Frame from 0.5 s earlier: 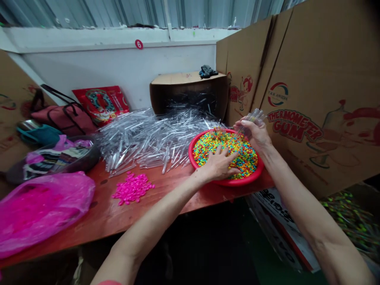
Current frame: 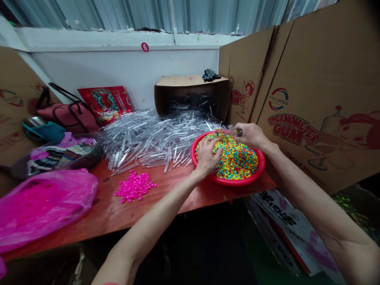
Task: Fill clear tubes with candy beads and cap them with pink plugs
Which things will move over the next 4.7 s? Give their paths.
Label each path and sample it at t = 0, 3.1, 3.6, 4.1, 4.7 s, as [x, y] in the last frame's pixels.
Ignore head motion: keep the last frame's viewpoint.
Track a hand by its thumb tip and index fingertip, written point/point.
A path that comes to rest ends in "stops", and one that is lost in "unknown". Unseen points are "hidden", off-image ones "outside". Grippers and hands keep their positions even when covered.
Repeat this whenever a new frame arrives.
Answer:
bunch of clear tubes: [239, 131] hidden [229, 135] [228, 143] [227, 137]

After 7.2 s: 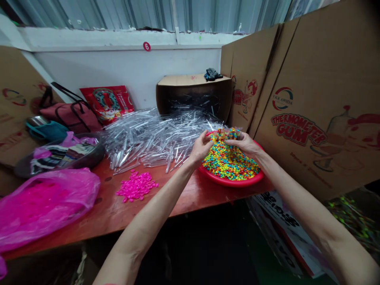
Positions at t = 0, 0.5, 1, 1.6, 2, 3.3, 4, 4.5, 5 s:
bunch of clear tubes: [230, 135] [229, 139] [229, 138] [229, 138] [228, 138] [229, 140] [227, 143] stops
left hand: [216, 141]/[210, 129] [224, 141]/[225, 136] [217, 146]/[215, 137] [220, 141]/[222, 133] [217, 133]/[218, 133] unknown

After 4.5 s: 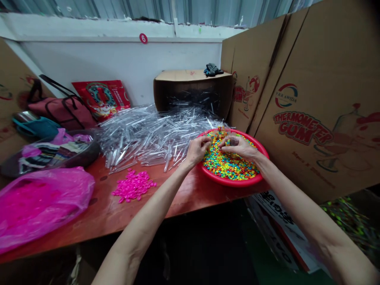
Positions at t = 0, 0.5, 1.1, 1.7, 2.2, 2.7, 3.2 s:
left hand: [209, 142]/[212, 141] [224, 145]/[224, 141] [210, 141]/[211, 140] [224, 140]/[228, 141] [226, 145]/[230, 138] [222, 141]/[222, 134] [214, 140]/[213, 134]
right hand: [222, 150]/[222, 147] [222, 153]/[220, 148] [223, 154]/[220, 150] [223, 153]/[220, 148] [227, 156]/[226, 150] [231, 148]/[231, 147] unknown

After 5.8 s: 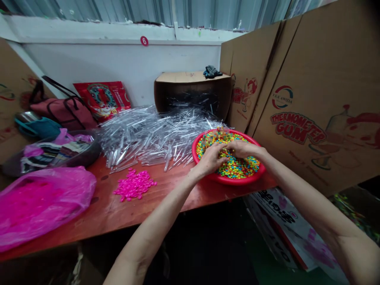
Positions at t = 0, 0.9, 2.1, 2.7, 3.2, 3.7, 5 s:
bunch of clear tubes: [232, 150] [231, 148] [255, 124] [251, 146] [235, 140] [229, 148] [231, 142]
left hand: [227, 159]/[231, 148] [226, 146]/[226, 144] [247, 162]/[248, 150] [233, 157]/[226, 147] [228, 149]/[223, 136] [222, 150]/[218, 137] [217, 145]/[216, 141]
right hand: [230, 155]/[225, 155] [225, 158]/[226, 154] [245, 127]/[246, 126] [241, 150]/[240, 154] [230, 148]/[232, 147] [225, 154]/[225, 154] [225, 150]/[223, 146]

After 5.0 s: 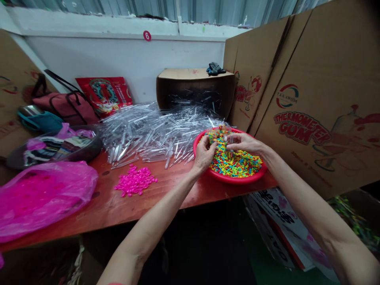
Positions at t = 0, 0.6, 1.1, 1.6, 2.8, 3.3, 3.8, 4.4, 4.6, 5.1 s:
bunch of clear tubes: [233, 140] [227, 144] [236, 137] [235, 141] [233, 136] [228, 133] [227, 145] [231, 134] [231, 133] [234, 138]
right hand: [227, 149]/[225, 144] [220, 150]/[217, 148] [234, 144]/[233, 142] [234, 149]/[232, 148] [228, 144]/[230, 139] [223, 139]/[222, 137] [225, 151]/[223, 152] [226, 141]/[225, 140] [227, 140]/[226, 138] [232, 143]/[232, 144]

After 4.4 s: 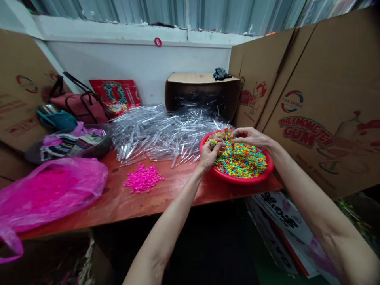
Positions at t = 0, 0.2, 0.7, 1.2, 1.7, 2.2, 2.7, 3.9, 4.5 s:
bunch of clear tubes: [237, 135] [238, 135] [240, 140] [233, 132] [235, 137] [234, 143] [239, 140] [237, 145] [234, 148]
right hand: [233, 142]/[231, 141] [235, 141]/[233, 139] [238, 145]/[238, 145] [232, 138]/[233, 133] [231, 142]/[231, 136] [230, 148]/[228, 144] [238, 149]/[239, 146] [237, 153]/[232, 153] [237, 152]/[233, 155]

